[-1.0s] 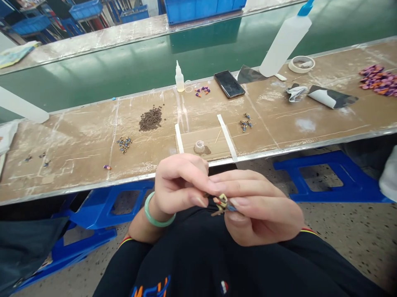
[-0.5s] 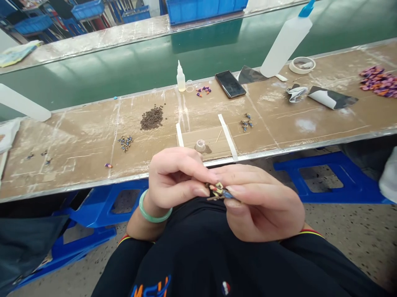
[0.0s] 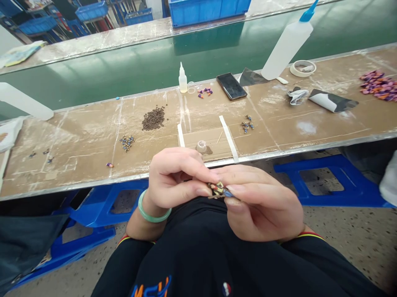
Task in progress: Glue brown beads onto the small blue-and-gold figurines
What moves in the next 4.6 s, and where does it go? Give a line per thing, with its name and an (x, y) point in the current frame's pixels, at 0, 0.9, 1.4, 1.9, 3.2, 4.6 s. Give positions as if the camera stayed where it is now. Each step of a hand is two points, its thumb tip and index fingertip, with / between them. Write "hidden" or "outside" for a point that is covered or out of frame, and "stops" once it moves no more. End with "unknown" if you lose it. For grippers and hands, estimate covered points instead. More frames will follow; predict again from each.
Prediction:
small blue-and-gold figurine: (220, 190) (223, 185) (224, 180) (228, 179) (226, 177) (256, 116)
left hand: (216, 197)/(220, 189) (218, 192)/(229, 176) (218, 187)/(231, 168) (219, 189)/(234, 168) (213, 189)/(223, 168) (244, 143)/(253, 111)
right hand: (227, 198)/(221, 200) (227, 192)/(221, 197) (228, 189)/(225, 187) unknown

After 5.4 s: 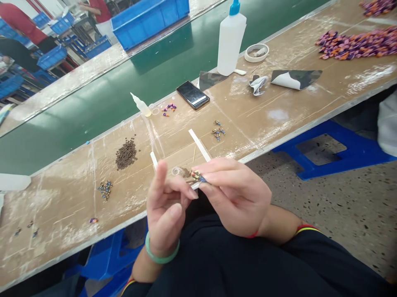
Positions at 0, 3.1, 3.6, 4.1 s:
left hand: (178, 209)/(163, 167) (103, 205)/(107, 199) (112, 203)/(111, 201) (124, 197)/(126, 191)

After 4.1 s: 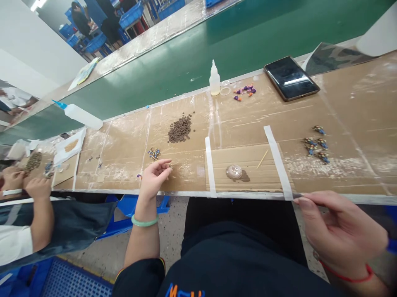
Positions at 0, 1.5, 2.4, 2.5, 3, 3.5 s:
small blue-and-gold figurine: (170, 166) (200, 171) stops
thin metal tool: (298, 196) (300, 195) hidden hidden hidden (234, 221)
left hand: (171, 168)/(171, 163) (181, 143)/(184, 145) (223, 187)/(216, 188) (225, 191)/(216, 191) (234, 196)/(223, 199) (235, 192)/(231, 196)
right hand: (293, 199)/(301, 202) (302, 192)/(309, 192) (228, 194)/(226, 189) (229, 199)/(229, 197) (238, 196)/(229, 202) (241, 190)/(233, 198)

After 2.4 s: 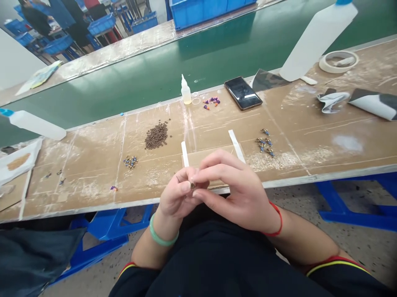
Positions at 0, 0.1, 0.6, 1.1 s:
left hand: (192, 183)/(190, 187) (193, 186)/(190, 190) (200, 188)/(195, 195) (202, 186)/(202, 192)
right hand: (196, 188)/(194, 184) (197, 192)/(195, 190) (204, 189)/(197, 195) (208, 184)/(201, 191)

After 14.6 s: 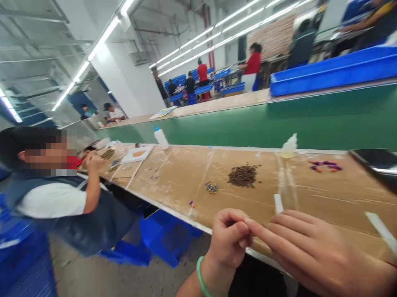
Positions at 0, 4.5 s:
left hand: (250, 228)/(246, 230) (329, 278)/(310, 270)

